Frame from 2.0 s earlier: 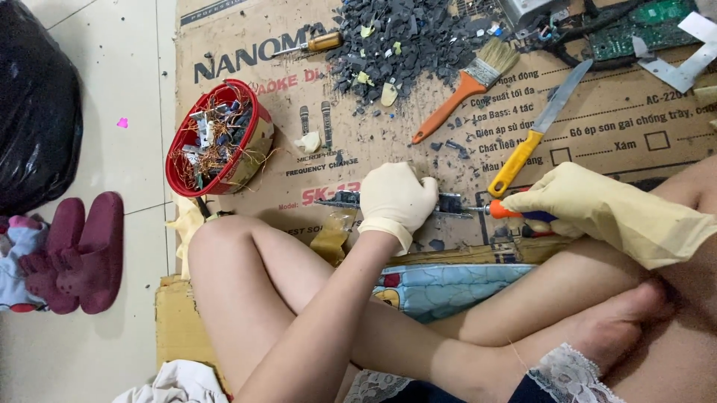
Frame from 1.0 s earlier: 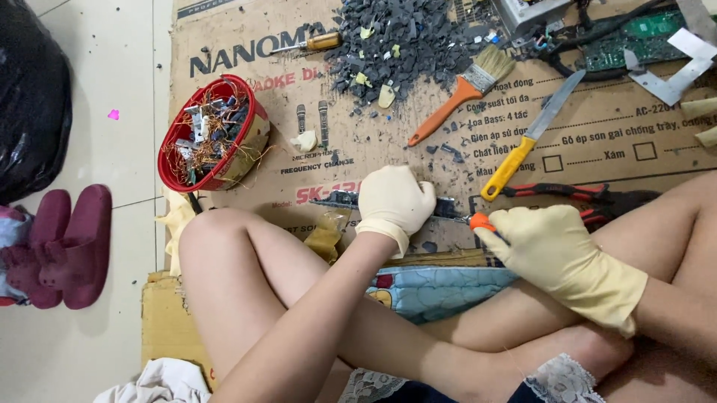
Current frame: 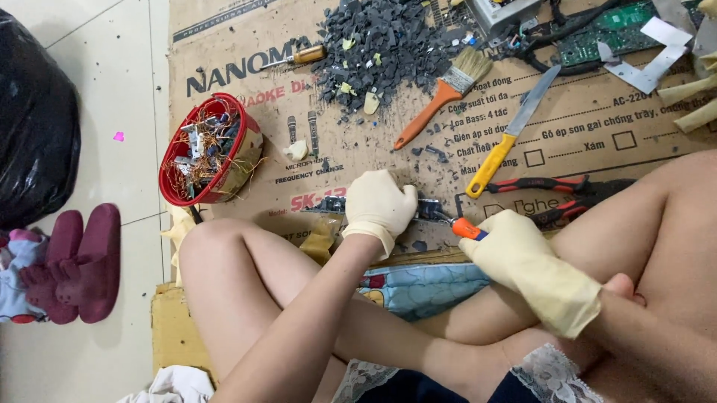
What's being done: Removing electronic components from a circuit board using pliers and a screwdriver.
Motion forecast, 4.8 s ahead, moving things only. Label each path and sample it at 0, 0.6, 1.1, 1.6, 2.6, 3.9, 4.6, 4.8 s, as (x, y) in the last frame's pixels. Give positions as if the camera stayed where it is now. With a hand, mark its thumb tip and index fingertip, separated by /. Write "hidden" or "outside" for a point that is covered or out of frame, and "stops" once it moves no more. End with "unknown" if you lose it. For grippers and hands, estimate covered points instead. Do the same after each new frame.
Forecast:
orange and blue screwdriver: (467, 229) (474, 225) (463, 226) (464, 239) (466, 220) (439, 213) (469, 213) (470, 214)
long circuit board: (376, 207) (378, 208) (375, 210) (376, 211) (374, 213) (362, 213) (364, 220) (367, 219)
left hand: (404, 190)/(397, 198) (406, 189)/(394, 195) (403, 190)/(386, 196) (404, 191)/(394, 199) (405, 194)/(391, 201) (395, 194)/(387, 201) (396, 202)/(384, 210) (398, 201)/(385, 210)
right hand: (464, 249)/(472, 245) (475, 247)/(484, 248) (520, 245)/(526, 265) (454, 256)/(462, 266) (453, 232)/(454, 243) (438, 221)/(470, 221) (474, 221)/(477, 209) (476, 221)/(476, 210)

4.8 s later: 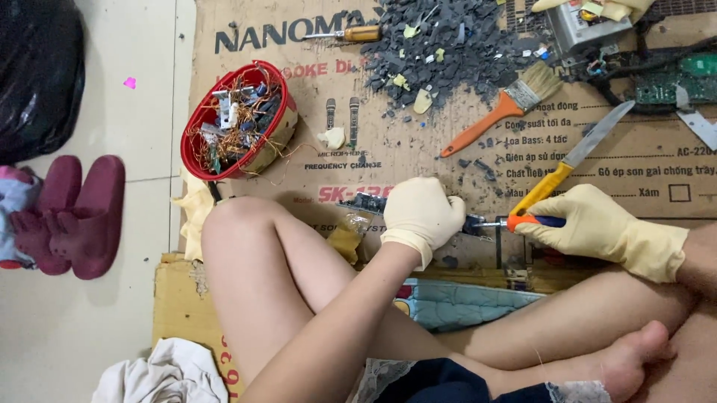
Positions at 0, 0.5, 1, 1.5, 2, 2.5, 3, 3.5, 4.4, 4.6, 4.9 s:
orange and blue screwdriver: (520, 223) (542, 230) (516, 238) (486, 225) (506, 237) (507, 220) (500, 208) (527, 233) (525, 247) (517, 247) (516, 246)
left hand: (452, 201)/(432, 207) (454, 202)/(433, 208) (454, 203)/(438, 209) (451, 197)/(436, 202) (458, 199)/(442, 205) (455, 195)/(440, 198) (451, 192)/(442, 196) (453, 196)/(439, 204) (459, 204)/(443, 208) (466, 210)/(449, 208) (469, 203)/(450, 208)
right hand: (527, 232)/(526, 220) (544, 240)/(559, 233) (520, 249)/(540, 237) (497, 235)/(515, 234) (505, 248)/(536, 261) (507, 228)/(530, 226) (503, 212)/(522, 216) (518, 244)/(540, 247) (530, 251)/(544, 277) (521, 247)/(534, 279) (514, 255)/(532, 262)

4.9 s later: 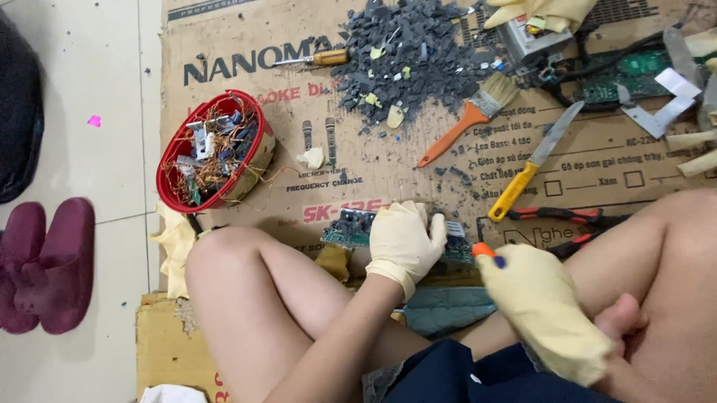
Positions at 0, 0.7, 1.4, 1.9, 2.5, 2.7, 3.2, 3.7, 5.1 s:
orange and blue screwdriver: (484, 252) (479, 224) (478, 228) (473, 227) (466, 242) (460, 241) (457, 239) (495, 242) (488, 205)
long circuit board: (398, 237) (393, 228) (393, 229) (396, 228) (396, 225) (400, 227) (394, 228) (402, 227) (383, 207)
left hand: (438, 216)/(421, 223) (431, 215)/(421, 218) (433, 211)/(422, 215) (435, 213)/(424, 219) (438, 217)/(429, 219) (441, 206)/(430, 218) (370, 180)/(363, 198) (381, 187)/(371, 197) (387, 186)/(378, 205)
right hand: (484, 260)/(499, 265) (475, 234)/(496, 235) (482, 208)/(481, 222) (497, 182)/(490, 207) (425, 232)/(445, 266) (421, 227)/(440, 264) (420, 229)/(451, 268) (467, 226)/(467, 238) (496, 223)/(503, 220)

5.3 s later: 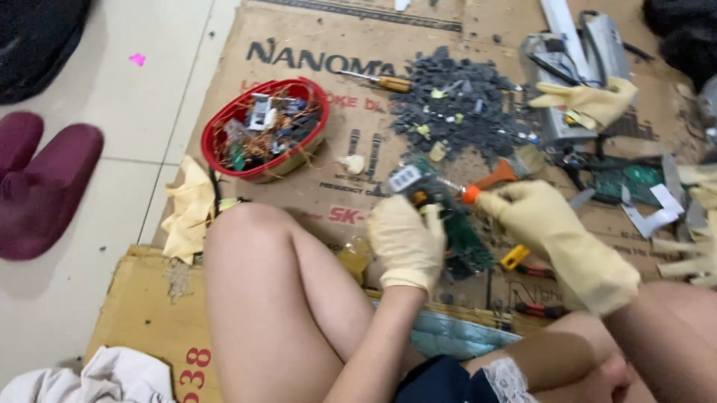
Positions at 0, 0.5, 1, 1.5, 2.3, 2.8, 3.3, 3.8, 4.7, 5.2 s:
orange and blue screwdriver: (474, 196) (496, 163) (434, 175) (399, 174) (384, 173) (397, 181) (390, 185) (384, 189) (384, 196) (496, 267)
long circuit board: (441, 218) (434, 210) (420, 230) (427, 224) (424, 217) (427, 218) (411, 217) (393, 215) (425, 228) (443, 256)
left hand: (434, 209)/(414, 213) (445, 210)/(454, 202) (441, 219)/(444, 216) (447, 220)/(446, 221) (450, 206)/(448, 217) (462, 208)/(459, 210) (446, 198)/(443, 207) (428, 193)/(430, 206) (422, 204)/(424, 202) (445, 263)/(446, 230)
right hand: (481, 200)/(493, 216) (508, 168)/(512, 188) (438, 183)/(467, 191) (413, 177)/(441, 172) (398, 168)/(424, 174) (400, 182)/(426, 179) (388, 184)/(422, 192) (387, 193)/(421, 195) (379, 197)/(411, 203) (516, 237)/(521, 241)

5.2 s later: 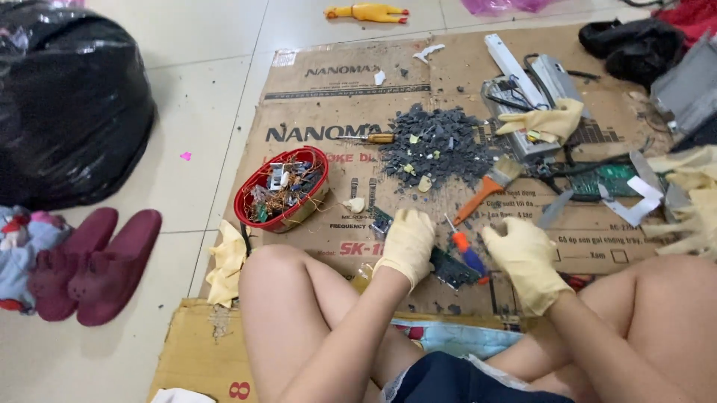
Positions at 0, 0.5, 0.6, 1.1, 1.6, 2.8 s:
long circuit board: (423, 250) (442, 253) (442, 253) (442, 253) (442, 245) (418, 236)
left hand: (433, 262)/(426, 233) (506, 276)/(500, 274) (504, 283)/(497, 282) (488, 283)/(483, 278) (454, 258)/(429, 263) (387, 276)/(376, 275)
right hand: (486, 227)/(496, 234) (537, 244)/(509, 251) (541, 248)/(511, 252) (516, 242)/(492, 248) (506, 243)/(485, 249) (465, 253)/(449, 263)

